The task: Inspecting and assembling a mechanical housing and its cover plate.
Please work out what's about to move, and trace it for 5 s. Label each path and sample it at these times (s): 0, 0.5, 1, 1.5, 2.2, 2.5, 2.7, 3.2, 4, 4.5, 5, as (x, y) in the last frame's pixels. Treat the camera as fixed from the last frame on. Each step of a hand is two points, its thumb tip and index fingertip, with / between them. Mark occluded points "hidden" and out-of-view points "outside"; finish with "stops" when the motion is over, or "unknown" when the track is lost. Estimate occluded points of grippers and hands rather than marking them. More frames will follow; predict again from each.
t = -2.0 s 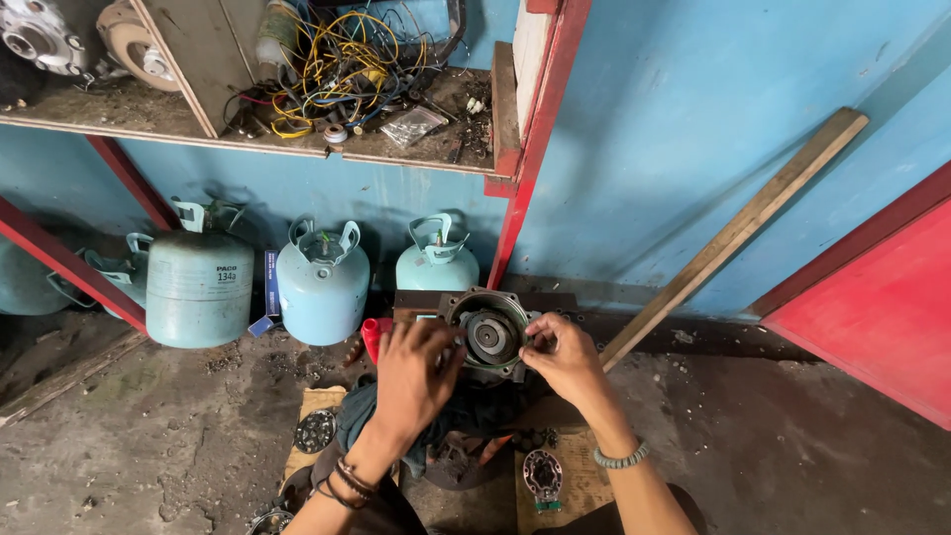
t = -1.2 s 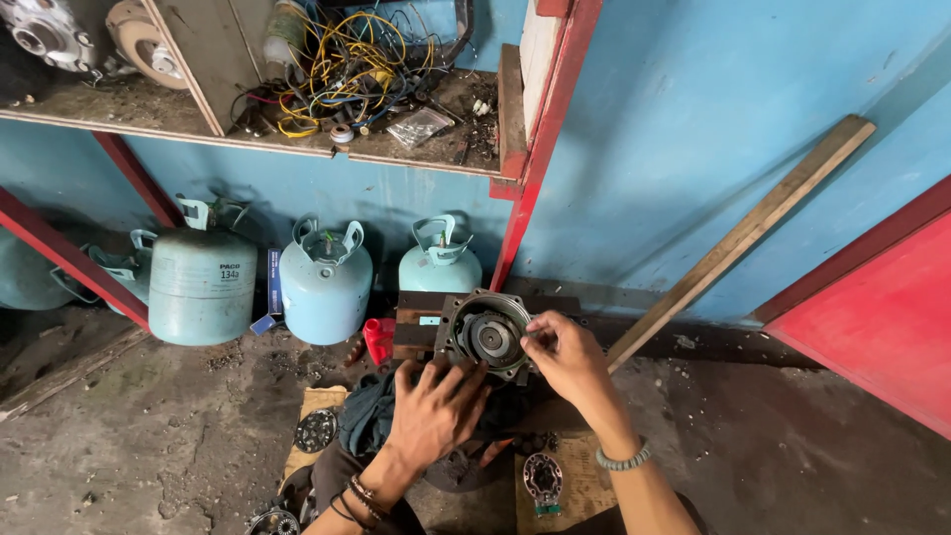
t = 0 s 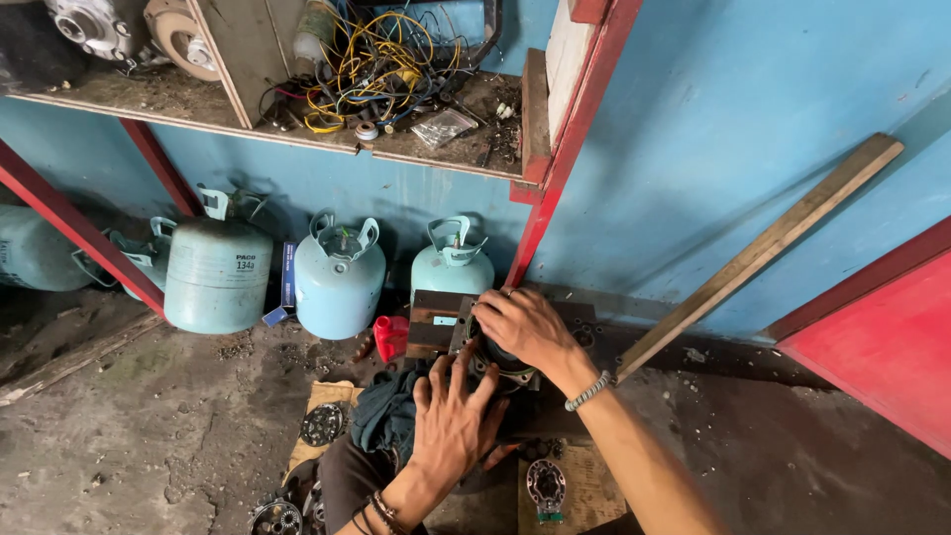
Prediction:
left hand: (507, 420)/(493, 364) (502, 402)/(489, 365) (512, 402)/(488, 364) (513, 395)/(482, 346) (498, 382)/(476, 317) (499, 377)/(479, 316) (493, 384)/(477, 318) (494, 380)/(477, 322) (525, 375)/(479, 328) (514, 370)/(477, 328) (516, 370)/(477, 325)
right hand: (483, 317)/(478, 308) (484, 310)/(480, 296) (491, 302)/(490, 295) (496, 306)/(485, 299) (498, 305)/(488, 298) (497, 303)/(489, 295) (492, 303)/(491, 303) (514, 304)/(511, 299) (514, 300)/(517, 291) (524, 301)/(529, 291) (537, 295)/(539, 282)

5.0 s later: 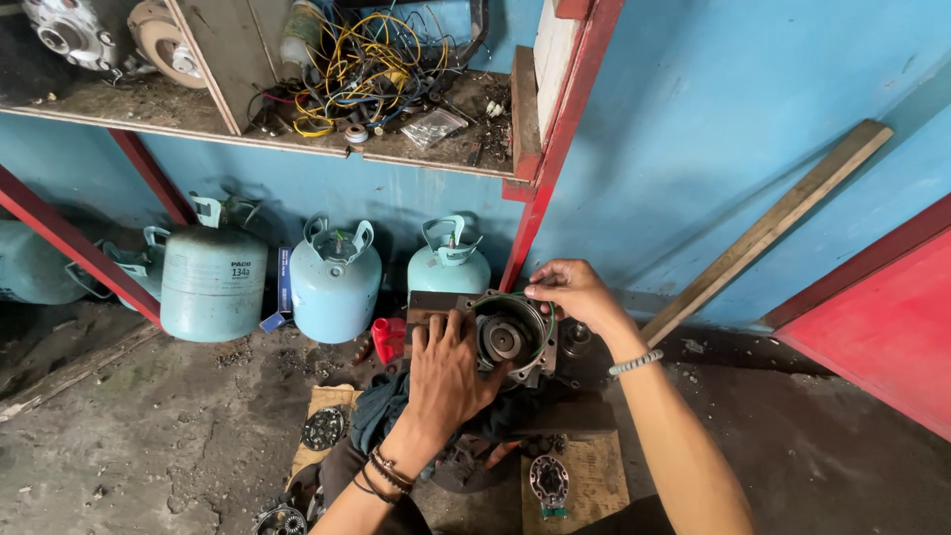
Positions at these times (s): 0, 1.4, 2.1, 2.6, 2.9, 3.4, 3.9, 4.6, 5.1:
left hand: (509, 368)/(469, 324) (501, 347)/(468, 330) (492, 354)/(469, 323) (473, 349)/(468, 329) (471, 350)/(470, 317) (476, 345)/(473, 317) (476, 344)/(471, 316) (477, 354)/(470, 319) (476, 353)/(469, 316)
right hand: (529, 292)/(531, 280) (533, 320)/(538, 301) (533, 363)/(527, 353) (516, 371)/(516, 366) (516, 373)/(521, 364) (516, 370)/(515, 366) (516, 378)/(515, 373) (513, 379)/(511, 372) (518, 376)/(517, 360)

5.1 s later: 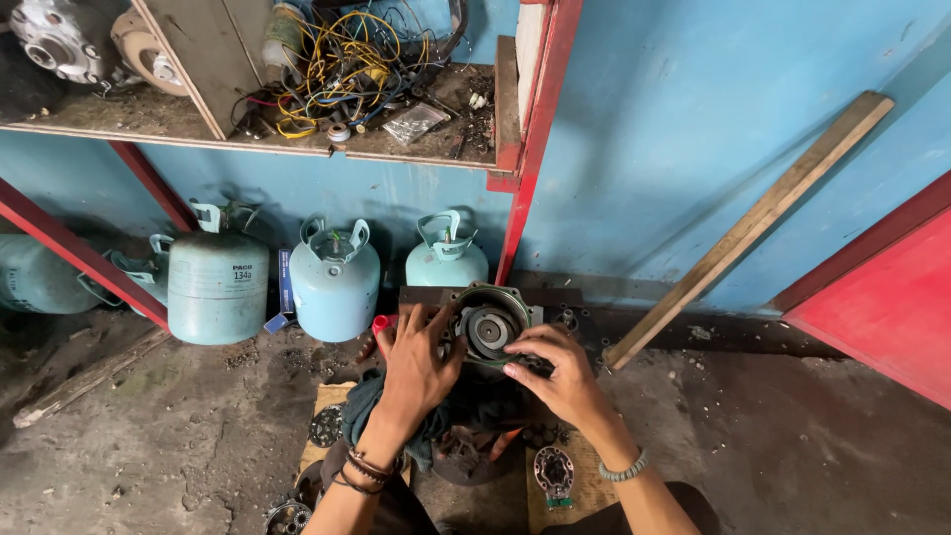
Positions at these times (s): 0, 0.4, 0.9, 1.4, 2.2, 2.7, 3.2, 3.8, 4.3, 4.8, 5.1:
round metal cover plate: (566, 322) (566, 322) (566, 322) (566, 322) (566, 322) (566, 322) (566, 322) (567, 331) (574, 339) (596, 349) (613, 339)
left hand: (464, 345)/(456, 309) (464, 342)/(454, 310) (465, 341)/(452, 307) (463, 342)/(452, 311) (457, 348)/(446, 318) (429, 365)/(416, 329) (449, 366)/(409, 324) (451, 366)/(416, 326) (431, 372)/(413, 335) (447, 398)/(431, 358) (533, 440)/(532, 398)
right hand: (505, 367)/(503, 351) (507, 357)/(507, 340) (517, 337)/(527, 315) (511, 336)/(524, 316) (520, 355)/(530, 324) (570, 374)/(609, 309) (556, 394)/(569, 300) (567, 375)/(561, 309) (574, 381)/(563, 307) (599, 387)/(589, 337) (630, 376)/(608, 333)

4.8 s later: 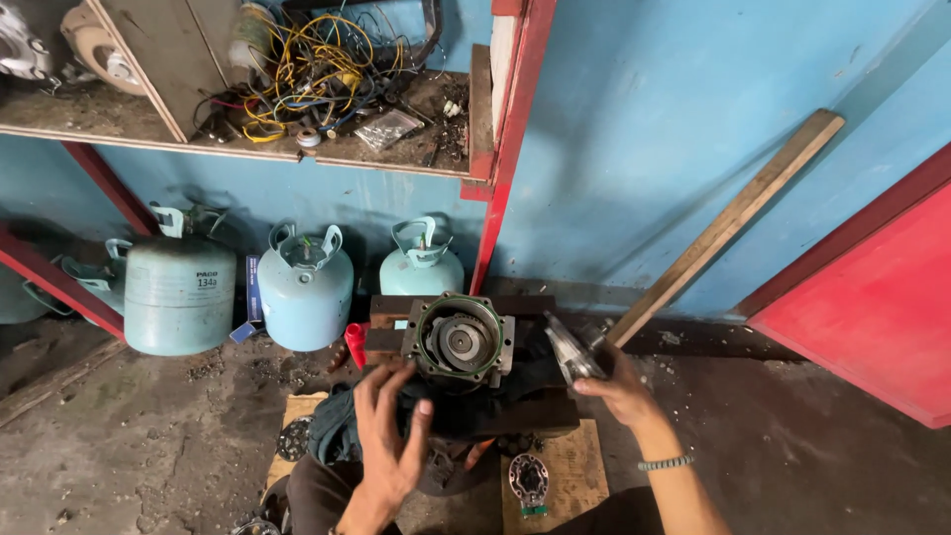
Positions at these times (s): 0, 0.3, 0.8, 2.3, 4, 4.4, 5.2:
round metal cover plate: (574, 354) (592, 344) hidden hidden hidden (572, 372) (578, 393)
flat steel ring washer: (461, 342) (461, 342) (461, 342) (471, 337) (473, 330) (551, 381) (560, 404)
left hand: (428, 404)/(411, 364) (512, 444)/(511, 402) (522, 447)/(529, 402) (445, 333)/(433, 329) (457, 312)/(450, 312) (502, 378)/(498, 370) (560, 450)/(558, 433)
right hand: (577, 390)/(568, 342) (607, 379)/(586, 337) unknown

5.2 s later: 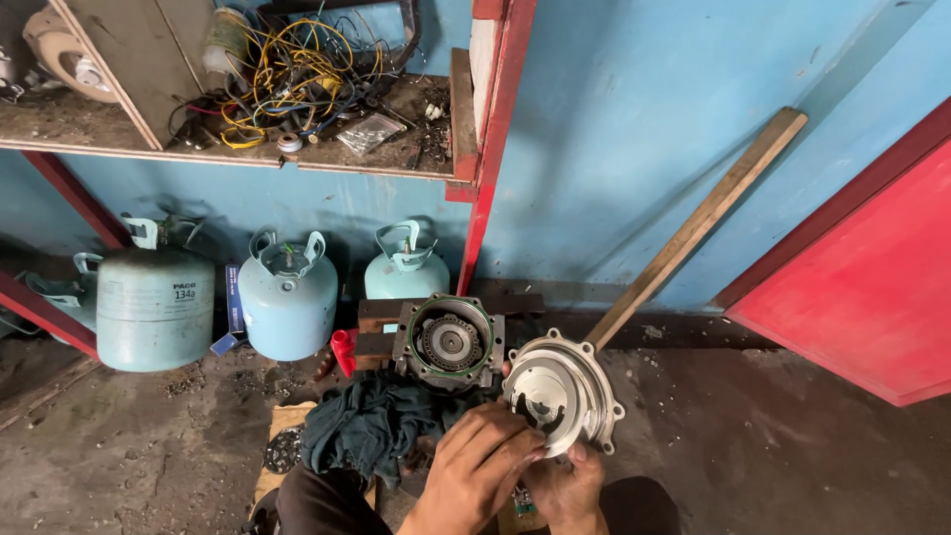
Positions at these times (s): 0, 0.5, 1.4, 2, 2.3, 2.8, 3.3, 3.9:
round metal cover plate: (559, 394) (562, 395) (564, 399) (566, 403) (565, 407) (569, 411) (571, 412) (556, 401)
flat steel ring washer: (541, 407) (549, 410) (557, 417) (554, 424) (553, 428) (557, 432) (559, 436) (550, 418)
left hand: (542, 454)/(539, 437) (546, 460)/(546, 442) (560, 482)/(572, 458) (547, 486)/(565, 468) (552, 482)/(561, 472) (541, 487)/(524, 425) (542, 489)/(543, 391) (533, 465)/(540, 375)
right hand: (570, 451)/(537, 398) (578, 450)/(546, 391) (584, 453)/(555, 408) (584, 461)/(556, 400) (582, 467)/(550, 394) (587, 474)/(558, 412) (589, 476)/(563, 416) (580, 450)/(552, 399)

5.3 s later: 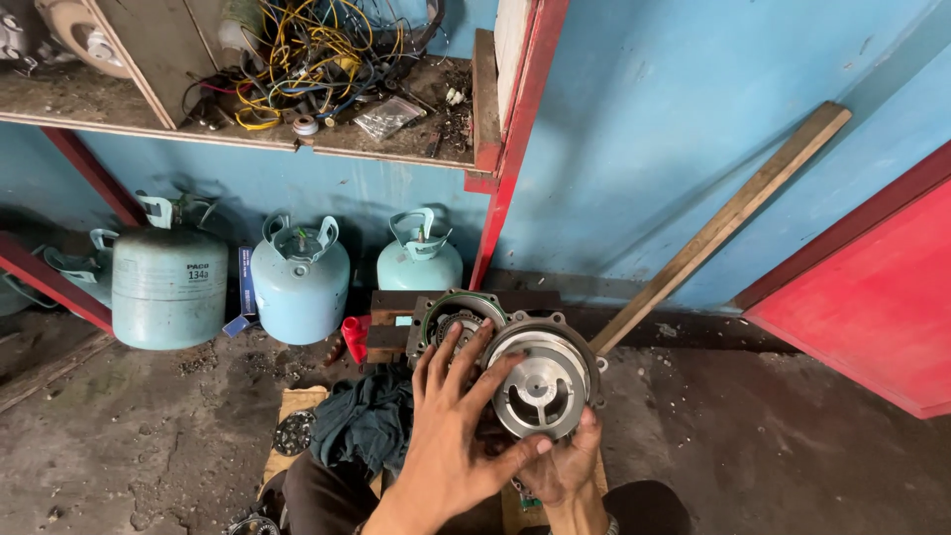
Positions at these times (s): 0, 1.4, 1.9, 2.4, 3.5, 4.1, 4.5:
round metal cover plate: (541, 376) (548, 383) (545, 383) (551, 379) (557, 382) (556, 371) (559, 381)
flat steel ring washer: (538, 392) (547, 405) (545, 404) (547, 396) (547, 390) (546, 368) (544, 373)
left hand: (547, 447)/(522, 357) (543, 463)/(517, 407) (535, 463)/(516, 410) (531, 449)/(525, 398) (554, 458)/(532, 400) (559, 455)/(545, 387) (553, 449)/(531, 381)
right hand: (584, 416)/(552, 386) (592, 426)/(554, 388) (585, 427)/(545, 388) (590, 422)/(547, 388) (603, 414)/(564, 379) (581, 416)/(571, 376) (587, 415)/(563, 387)

